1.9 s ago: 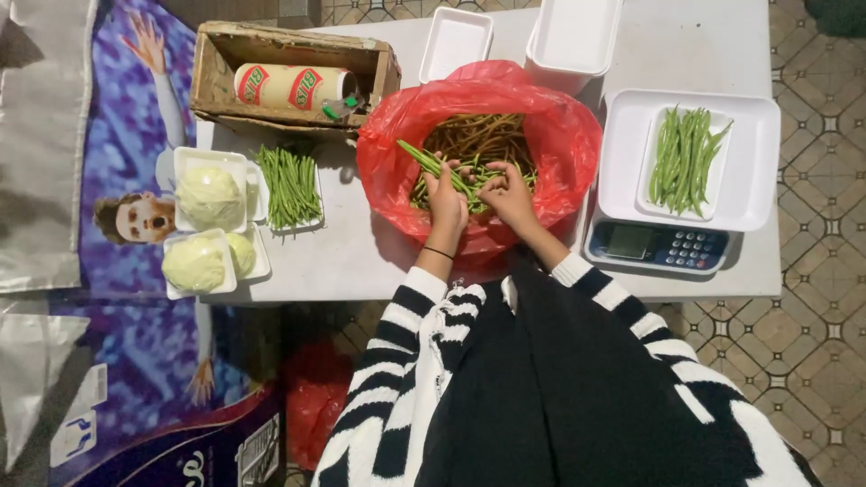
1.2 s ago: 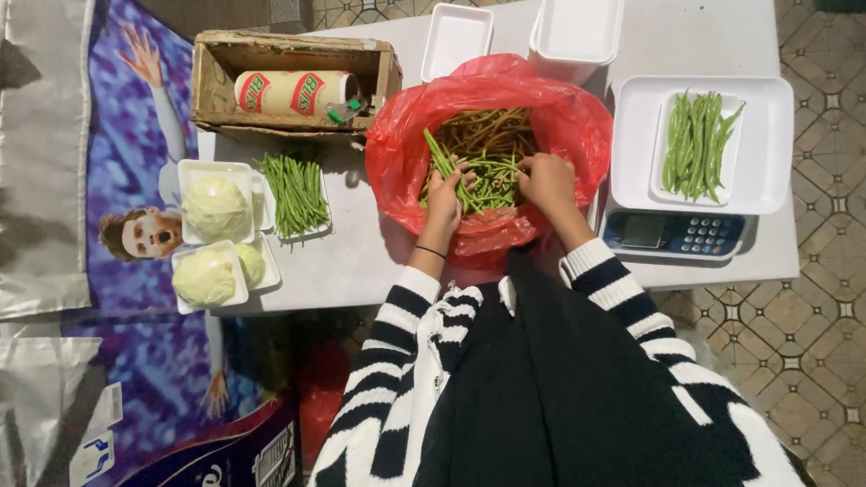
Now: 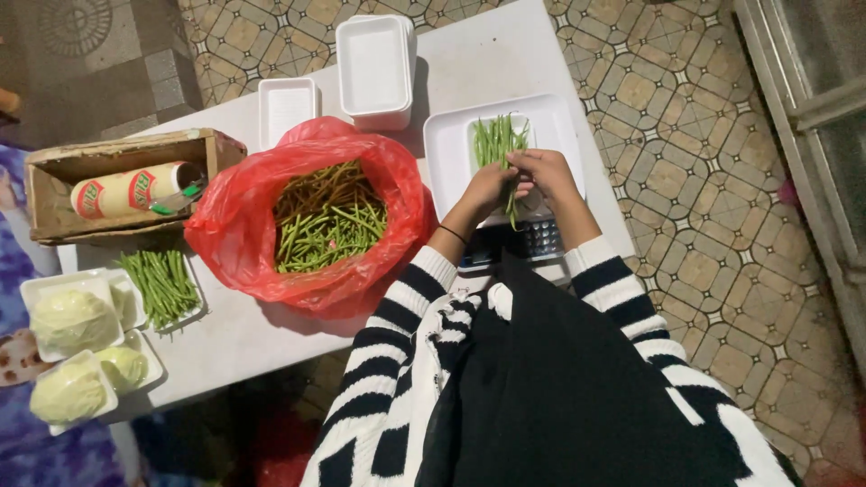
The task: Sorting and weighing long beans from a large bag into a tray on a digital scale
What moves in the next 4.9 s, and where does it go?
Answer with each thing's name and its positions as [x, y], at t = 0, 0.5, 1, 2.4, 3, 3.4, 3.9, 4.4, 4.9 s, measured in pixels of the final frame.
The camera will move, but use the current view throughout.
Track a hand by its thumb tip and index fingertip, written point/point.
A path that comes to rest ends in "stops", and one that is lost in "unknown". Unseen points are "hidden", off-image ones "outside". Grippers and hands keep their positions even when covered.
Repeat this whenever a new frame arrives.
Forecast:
bunch of green beans: [509, 173] [508, 150] [505, 158] [506, 165] [503, 166] [504, 165] stops
left hand: [544, 172]/[536, 178] [510, 154]/[507, 154] [501, 153]/[491, 149] [491, 152]/[480, 141] [486, 155]/[478, 143] [486, 152]/[481, 146] [483, 160]/[477, 155] [483, 164]/[475, 156] [463, 171]/[446, 151]
right hand: [508, 155]/[507, 158] [498, 141]/[507, 143] [504, 149]/[512, 149] [513, 147]/[507, 134] [500, 166]/[495, 156] [505, 159]/[501, 150] [537, 146]/[531, 140] [548, 161]/[542, 154] [556, 175]/[546, 167]

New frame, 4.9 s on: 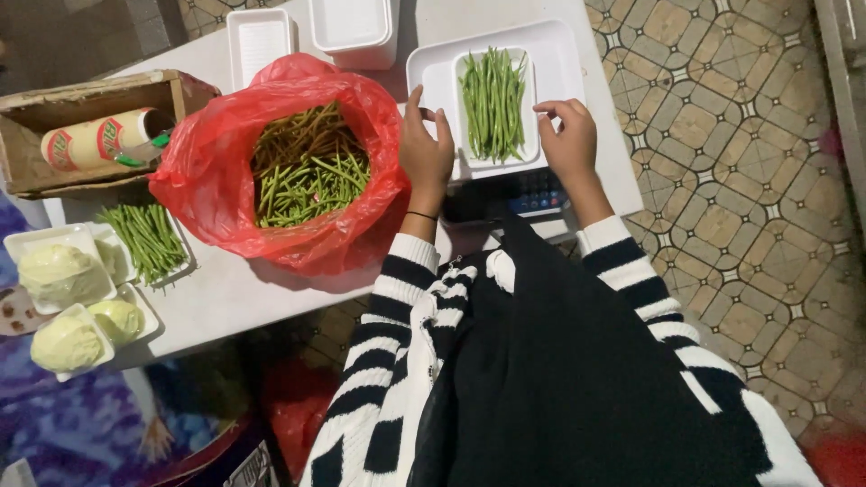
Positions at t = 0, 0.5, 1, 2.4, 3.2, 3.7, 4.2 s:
left hand: [438, 113]/[420, 89] [325, 173]/[315, 161] [328, 207]/[317, 187] [305, 215]/[303, 201] [302, 222]/[293, 216] [303, 221]/[301, 214] [324, 218]/[315, 194]
right hand: [544, 115]/[534, 107] [473, 144]/[462, 137] [379, 188]/[371, 181] [503, 118]/[512, 105] [504, 125]/[509, 98] [519, 113]/[517, 99] [546, 94]/[544, 78]

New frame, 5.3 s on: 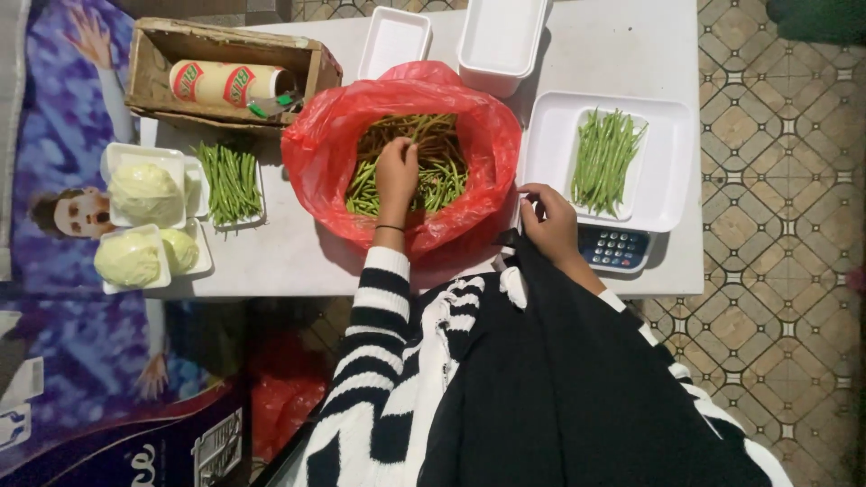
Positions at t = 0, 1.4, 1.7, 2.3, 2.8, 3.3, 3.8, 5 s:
bunch of green beans: hidden [397, 168] [402, 175] [387, 185] [388, 185] [404, 173] [384, 184] [380, 176]
left hand: [411, 145]/[413, 142] [409, 179]/[403, 168] [411, 189]/[409, 182] [391, 185]/[385, 178] [393, 181]/[392, 176] [407, 173]/[408, 168] [397, 185]/[389, 180] [387, 179]/[383, 166]
right hand: [523, 198]/[517, 189] [398, 167]/[404, 157] [394, 170]/[404, 164] [420, 142]/[429, 137] [403, 132]/[406, 124] [409, 157]/[405, 149] [433, 169]/[421, 146] [421, 161]/[418, 151]

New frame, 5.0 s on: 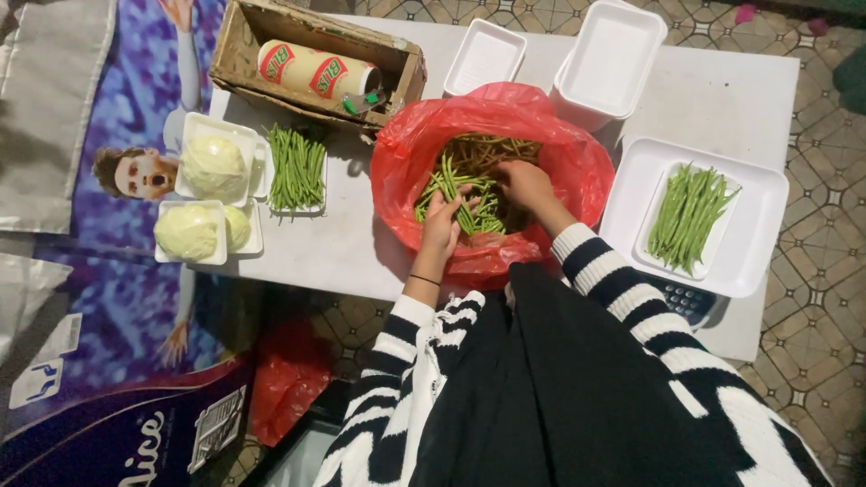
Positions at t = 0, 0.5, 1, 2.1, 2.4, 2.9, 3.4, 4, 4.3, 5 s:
bunch of green beans: [453, 191] [454, 190] [464, 190] [716, 188] [723, 192] [714, 188] [710, 196] [707, 195] [716, 199] [730, 187]
left hand: [461, 196]/[458, 181] [460, 191]/[456, 177] [471, 188]/[466, 177] [707, 183]/[713, 184] [708, 183]/[703, 196] [704, 178]/[700, 181] [702, 188]/[698, 175] [703, 185]/[699, 170] [716, 186]/[713, 170] [734, 169]/[734, 153]
right hand: [496, 183]/[494, 171] [494, 169]/[496, 157] [471, 204]/[473, 193] [707, 212]/[723, 231] [717, 209]/[729, 230] [711, 200]/[712, 213] [702, 200]/[706, 220] [702, 196]/[705, 214] [716, 197]/[716, 214] [734, 184]/[734, 201]

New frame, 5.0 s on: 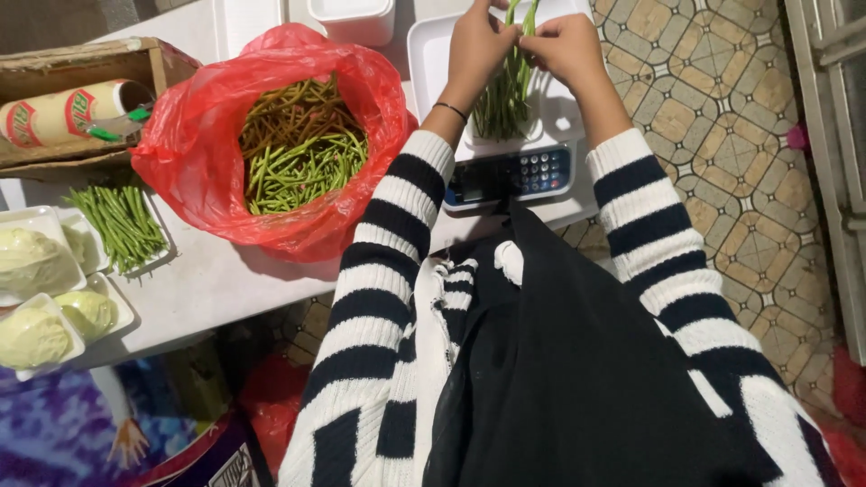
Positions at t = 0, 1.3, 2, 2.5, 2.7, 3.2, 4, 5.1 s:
bunch of green beans: [516, 47] [497, 76] [491, 82] stops
left hand: [514, 27]/[507, 11] [471, 65]/[467, 65] [467, 58]/[464, 61] [343, 104]/[346, 96] [326, 158]/[318, 145] [313, 204]/[311, 200] [275, 201]/[279, 190] [279, 193]/[276, 185]
right hand: [519, 42]/[526, 59] [512, 75]/[525, 51] [522, 69]/[533, 49] [477, 74]/[467, 57] [397, 129]/[384, 122] [368, 180]/[364, 152] [306, 155]/[302, 145] [298, 167]/[299, 160]

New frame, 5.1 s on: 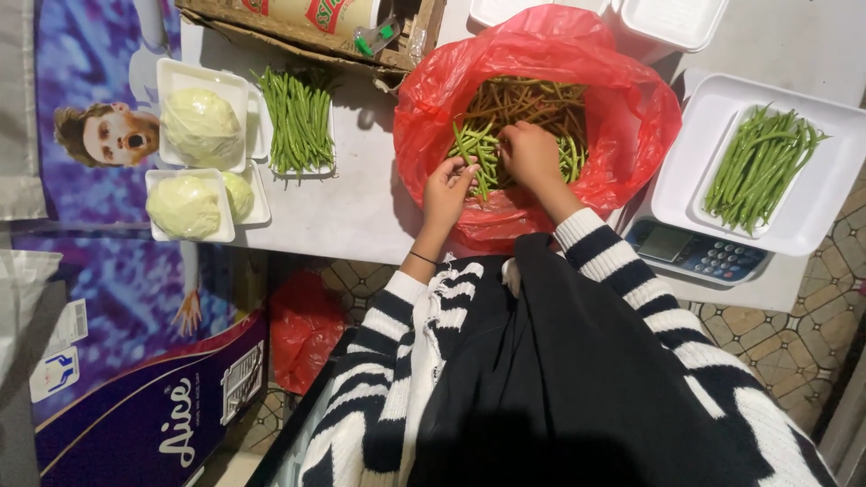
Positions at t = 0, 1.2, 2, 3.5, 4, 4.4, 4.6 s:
small bunch of green beans: [474, 162] [471, 168] [489, 177] [766, 155] [780, 166] [791, 173] [794, 176]
left hand: [476, 166]/[473, 156] [481, 168]/[480, 158] [498, 177]/[497, 165] [757, 161]/[748, 140] [776, 159]/[759, 142] [795, 163]/[770, 139] [795, 167]/[777, 147]
right hand: [500, 146]/[503, 139] [523, 140]/[522, 128] [550, 155]/[551, 141] [782, 173]/[796, 172] [808, 179]/[807, 176] [819, 184]/[814, 177] [814, 189]/[810, 179]

